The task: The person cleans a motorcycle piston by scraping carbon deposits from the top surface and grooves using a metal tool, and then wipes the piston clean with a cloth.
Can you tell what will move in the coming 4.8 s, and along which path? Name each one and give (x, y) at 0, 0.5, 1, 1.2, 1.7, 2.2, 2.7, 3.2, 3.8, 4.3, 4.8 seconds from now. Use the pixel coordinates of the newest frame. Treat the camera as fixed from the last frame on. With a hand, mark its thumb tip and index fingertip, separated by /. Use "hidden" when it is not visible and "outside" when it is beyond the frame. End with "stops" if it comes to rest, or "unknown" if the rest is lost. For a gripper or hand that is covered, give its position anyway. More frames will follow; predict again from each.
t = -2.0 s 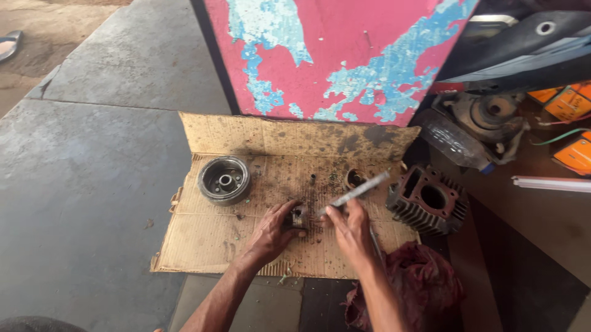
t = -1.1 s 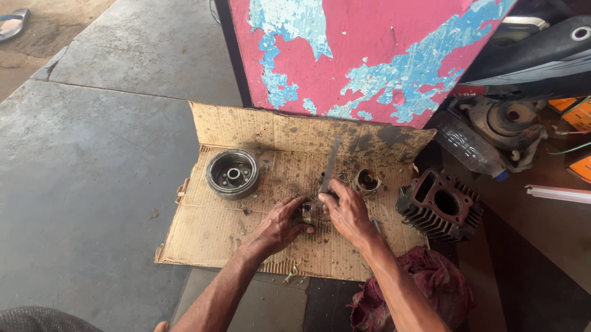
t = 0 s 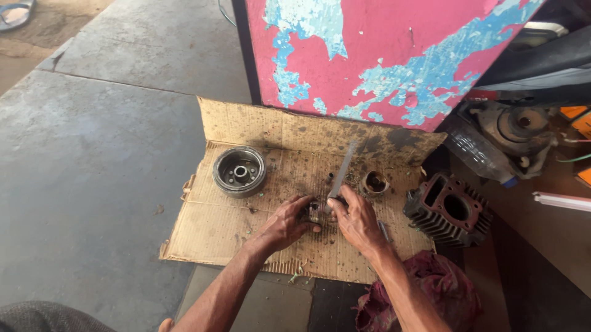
flat metal scraping blade: (341, 177) (341, 175) (346, 176) (346, 173) (350, 185) (360, 186) (361, 186) (378, 214) (347, 268) (355, 271) (338, 243)
left hand: (315, 228)/(313, 195) (314, 225)/(311, 195) (313, 227)/(312, 195) (314, 226)/(312, 195) (315, 231)/(312, 197) (315, 236)/(315, 200) (320, 238)/(312, 204) (324, 235)/(312, 203) (317, 240)/(309, 208) (317, 237)/(312, 203) (319, 236)/(313, 203)
right hand: (331, 199)/(332, 197) (331, 198)/(334, 200) (332, 203)/(332, 207) (333, 200)/(335, 202) (335, 213)/(335, 214) (339, 208)/(338, 209) (338, 207)/(336, 209) (347, 216)/(347, 214) (361, 261)/(356, 231) (350, 242)/(346, 237) (337, 248)/(341, 226)

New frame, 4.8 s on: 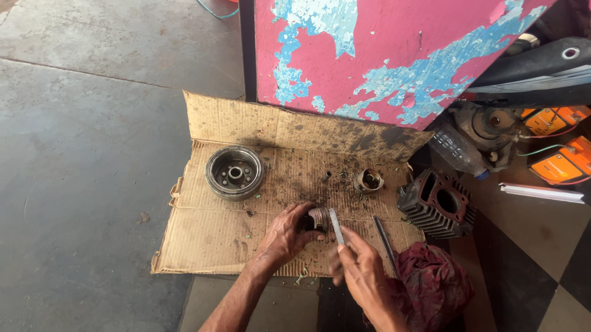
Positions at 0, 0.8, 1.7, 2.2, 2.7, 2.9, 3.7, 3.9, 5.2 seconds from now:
flat metal scraping blade: (341, 241) (328, 233) (324, 217) (324, 229) (329, 236) (327, 233) (325, 222) (332, 229) (328, 223)
right hand: (341, 246)/(341, 224) (329, 245)/(331, 219) (321, 231)/(327, 210) (322, 242)/(328, 218) (327, 246)/(332, 226) (327, 242)/(334, 222) (327, 232)/(332, 213) (332, 238)/(334, 216) (327, 231)/(331, 211)

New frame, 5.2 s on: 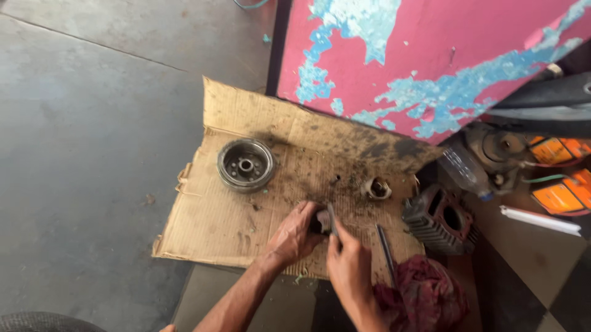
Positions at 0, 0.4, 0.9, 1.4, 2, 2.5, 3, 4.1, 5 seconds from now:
flat metal scraping blade: (334, 229) (338, 238) (339, 237) (332, 233) (332, 231) (333, 228) (350, 245) (335, 227) (338, 235)
right hand: (333, 237)/(338, 217) (336, 244)/(338, 225) (338, 245)/(341, 226) (330, 241)/(337, 220) (331, 240)/(337, 221) (331, 237)/(338, 215) (348, 257)/(351, 233) (337, 238)/(340, 216) (336, 243)/(340, 225)

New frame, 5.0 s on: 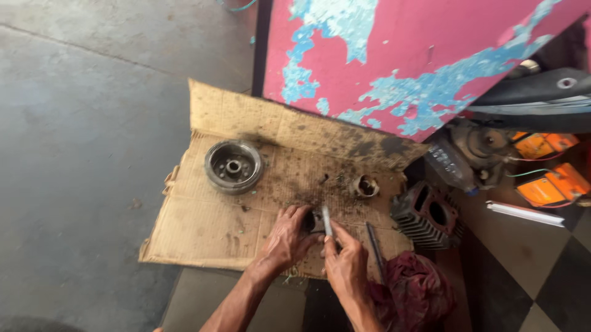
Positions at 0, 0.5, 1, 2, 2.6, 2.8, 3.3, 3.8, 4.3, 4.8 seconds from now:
flat metal scraping blade: (329, 232) (329, 239) (325, 224) (346, 249) (333, 243) (331, 242) (329, 229) (327, 233) (326, 225) (329, 235)
right hand: (328, 240)/(331, 222) (327, 244)/(331, 224) (326, 234)/(331, 213) (342, 257)/(347, 239) (331, 252)/(337, 229) (331, 246)/(334, 226) (332, 241)/(333, 222) (326, 238)/(329, 216) (326, 231)/(329, 213) (328, 243)/(330, 222)

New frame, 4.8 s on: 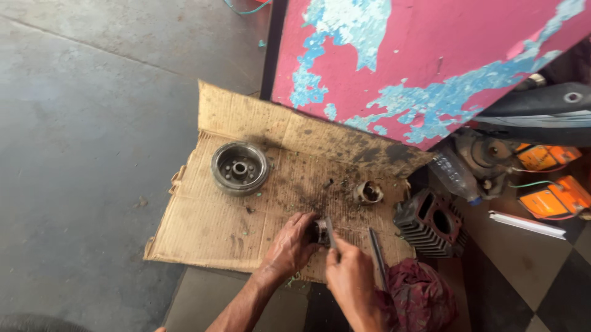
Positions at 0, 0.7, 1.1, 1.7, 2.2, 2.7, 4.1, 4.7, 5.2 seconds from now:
flat metal scraping blade: (332, 243) (332, 237) (331, 232) (342, 252) (335, 246) (330, 233) (331, 236) (333, 248) (339, 248)
right hand: (331, 251)/(333, 230) (332, 245)/(338, 227) (330, 236)/(332, 216) (341, 256)/(342, 234) (336, 255)/(340, 234) (328, 240)/(332, 223) (329, 243)/(333, 225) (333, 256)/(338, 237) (335, 254)/(338, 235)

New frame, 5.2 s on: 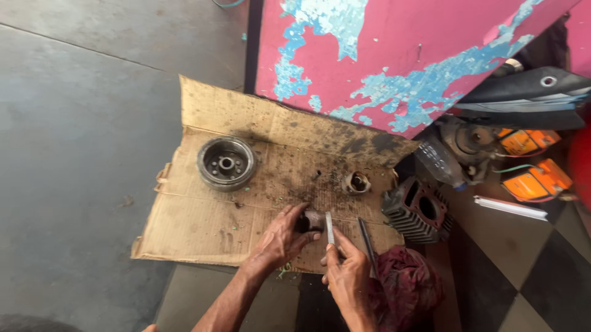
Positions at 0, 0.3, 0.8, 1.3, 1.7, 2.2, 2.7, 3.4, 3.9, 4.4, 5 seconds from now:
flat metal scraping blade: (331, 240) (329, 242) (324, 224) (324, 229) (327, 238) (341, 252) (334, 242) (323, 227) (328, 237) (336, 245) (323, 233)
right hand: (327, 246)/(331, 227) (326, 250)/(331, 230) (324, 231)/(326, 212) (325, 238)/(331, 217) (325, 244)/(330, 222) (341, 264)/(344, 242) (332, 251)/(336, 227) (322, 238)/(328, 215) (330, 249)/(334, 227) (334, 254)/(339, 232) (322, 242)/(328, 221)

